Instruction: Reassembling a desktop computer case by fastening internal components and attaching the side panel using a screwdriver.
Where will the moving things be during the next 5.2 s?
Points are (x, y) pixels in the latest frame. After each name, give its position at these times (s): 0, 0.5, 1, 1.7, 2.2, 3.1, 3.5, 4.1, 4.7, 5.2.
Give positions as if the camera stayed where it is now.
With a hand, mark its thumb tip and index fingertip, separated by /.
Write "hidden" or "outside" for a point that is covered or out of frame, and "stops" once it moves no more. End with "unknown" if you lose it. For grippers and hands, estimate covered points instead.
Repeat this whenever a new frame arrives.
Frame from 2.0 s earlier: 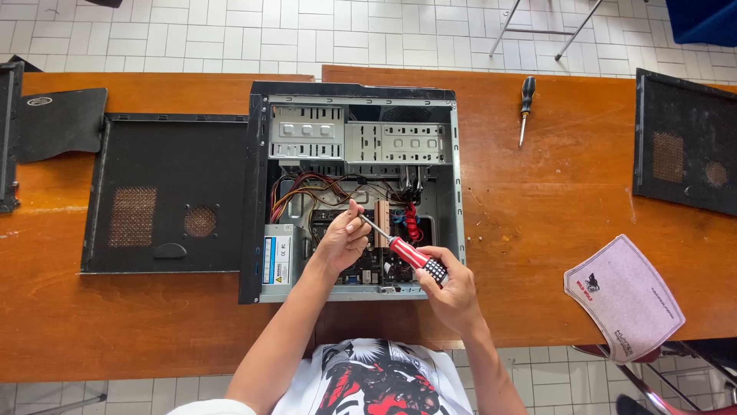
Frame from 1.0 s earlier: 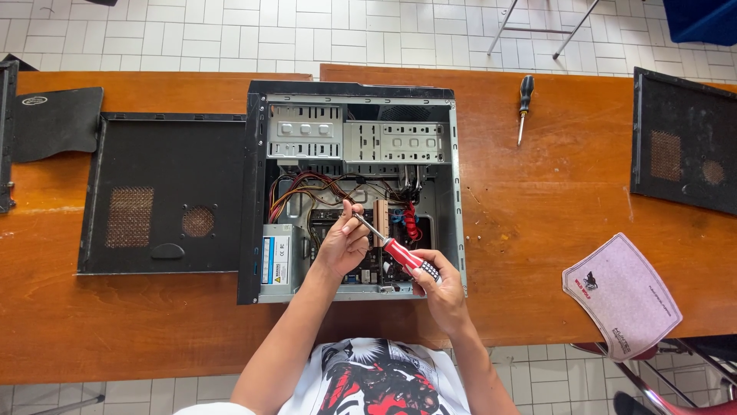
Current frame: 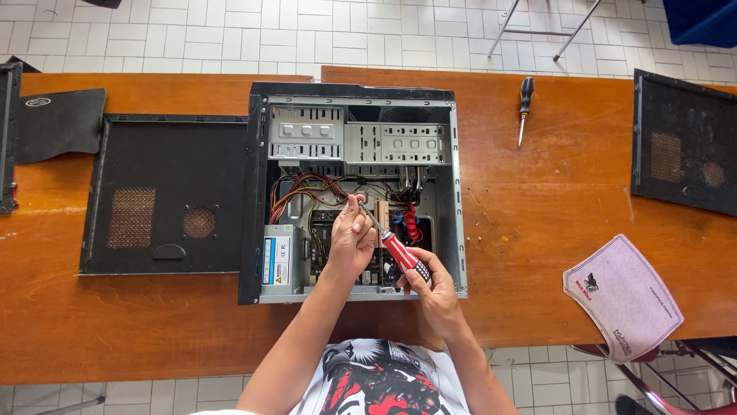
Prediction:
screwdriver with stars-and-stripes handle: (396, 247) (429, 231) (490, 174) (453, 160) (447, 150) (437, 135) (430, 139) (432, 138) stops
left hand: (350, 198)/(364, 198) (359, 184)/(373, 194) (417, 186)/(406, 175) (414, 184)/(410, 181) (418, 187)/(407, 176) (419, 188)/(412, 184) (419, 186)/(410, 179) (418, 185)/(410, 177) (416, 187)/(409, 180) (416, 187)/(410, 187)
right hand: (410, 272)/(407, 249) (444, 257)/(442, 237) (501, 189)/(510, 175) (464, 162)/(469, 154) (454, 143)/(459, 130) (433, 119)/(462, 111) (421, 122)/(456, 116) (427, 130)/(445, 102) (441, 138)/(426, 106) (431, 143)/(431, 109)

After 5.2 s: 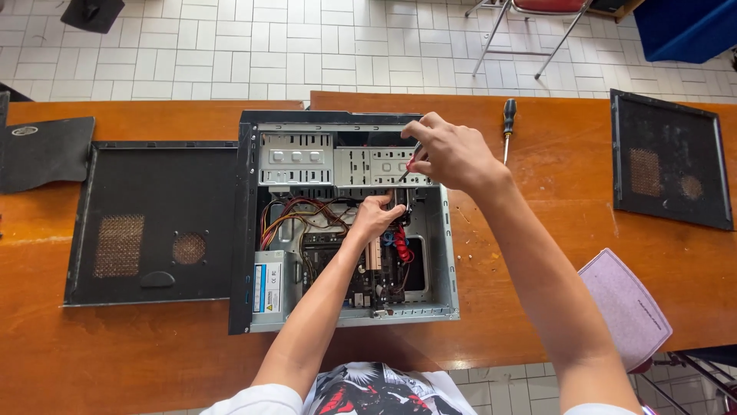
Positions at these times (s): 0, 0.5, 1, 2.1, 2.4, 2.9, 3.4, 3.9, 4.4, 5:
screwdriver with stars-and-stripes handle: (416, 159) (412, 158) (411, 159) (414, 159) (414, 162) (412, 164) (411, 160) (415, 182) (399, 238) (407, 243)
left hand: (401, 208)/(396, 207) (401, 207)/(396, 206) (400, 206)/(396, 206) (400, 207)/(397, 202) (401, 207)/(395, 204) (398, 206)/(395, 198) (354, 228)/(361, 197) (332, 222)/(350, 210) (338, 226)/(358, 211) (353, 233)/(378, 224)
right hand: (412, 168)/(411, 135) (410, 170)/(409, 127) (413, 168)/(406, 132) (422, 155)/(418, 139) (411, 147)/(428, 135) (409, 152)/(429, 142) (408, 158)/(430, 139) (418, 177)/(442, 172) (413, 241)/(429, 228) (422, 244)/(432, 228)

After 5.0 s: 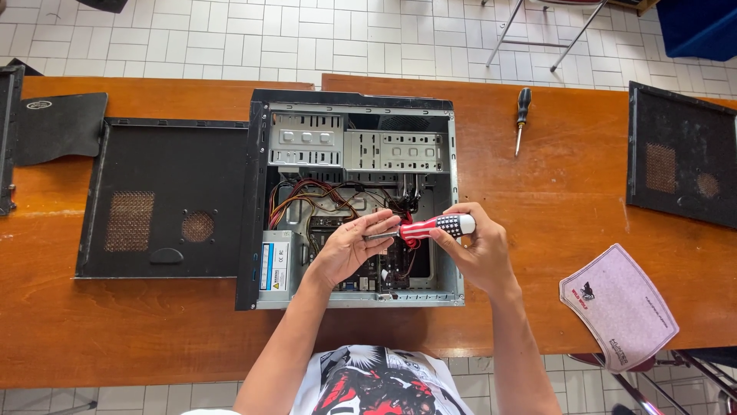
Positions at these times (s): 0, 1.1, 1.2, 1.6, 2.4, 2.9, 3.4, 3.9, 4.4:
screwdriver with stars-and-stripes handle: (419, 229) (430, 221) (430, 220) (445, 197) (433, 126) (428, 123) stops
left hand: (364, 218)/(389, 211) (363, 204)/(372, 199) (364, 203)/(372, 198) (369, 187)/(378, 177) (412, 197)/(403, 178) (412, 197)/(403, 178) (401, 196)/(400, 180) (358, 197)/(362, 192) (361, 198)/(363, 192)
right hand: (434, 231)/(445, 215) (450, 234)/(466, 218) (452, 232)/(467, 216) (461, 206)/(480, 191) (430, 122)/(450, 107) (426, 113)/(440, 99) (420, 102)/(448, 97) (428, 101)/(451, 93) (419, 99)/(453, 92)

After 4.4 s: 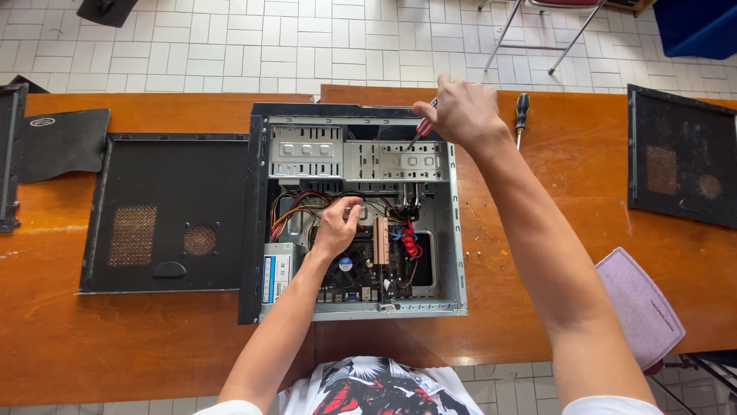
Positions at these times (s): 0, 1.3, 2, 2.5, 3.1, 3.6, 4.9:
screwdriver with stars-and-stripes handle: (424, 128) (422, 127) (422, 128) (422, 127) (419, 128) (413, 126) (337, 147)
right hand: (413, 109)/(447, 101) (428, 123)/(424, 104) (410, 102)/(440, 101) (413, 116)/(436, 100) (417, 116)/(435, 103) (411, 114)/(429, 105) (361, 165)/(374, 147)

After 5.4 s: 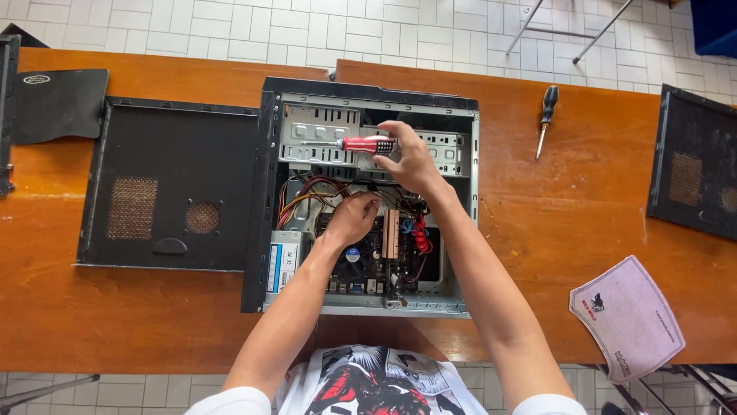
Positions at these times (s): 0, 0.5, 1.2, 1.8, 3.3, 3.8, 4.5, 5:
screwdriver with stars-and-stripes handle: (355, 144) (364, 156) stops
left hand: (375, 202)/(380, 197) (377, 192)/(378, 179) (380, 194)/(382, 190) (376, 197)/(380, 194) stops
right hand: (375, 159)/(379, 126) (427, 201)/(425, 200) (414, 210)/(416, 216) (418, 211)/(417, 216) (430, 217)/(428, 220) (427, 215)/(428, 212) stops

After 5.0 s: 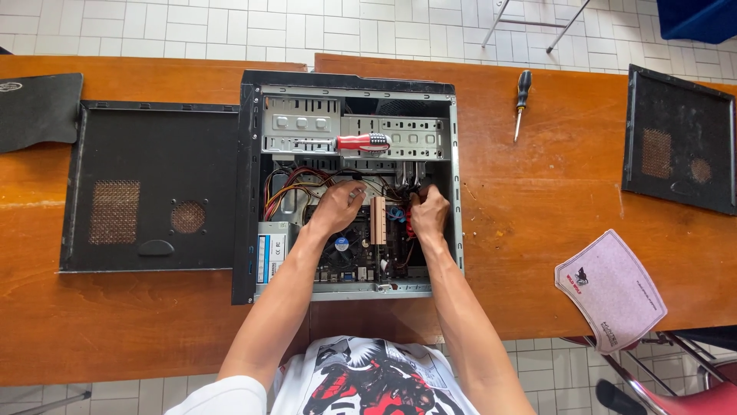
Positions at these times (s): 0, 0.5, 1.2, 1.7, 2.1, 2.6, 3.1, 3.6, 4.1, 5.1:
left hand: (363, 192)/(365, 185) (364, 194)/(367, 188) (364, 193)/(367, 187) (364, 192)/(366, 187) (375, 201)/(378, 195) (391, 214)/(392, 208) (386, 209)/(388, 201) (388, 210)/(390, 205) (375, 198)/(381, 193) (371, 192)/(376, 190)
right hand: (412, 197)/(417, 198) (402, 221)/(408, 212) (400, 226)/(398, 216) (396, 224)/(400, 213) (393, 215)/(402, 207) (409, 220)/(410, 213) (395, 210)/(396, 210) (390, 218)/(393, 216) (400, 204)/(406, 210) (404, 203)/(410, 208)

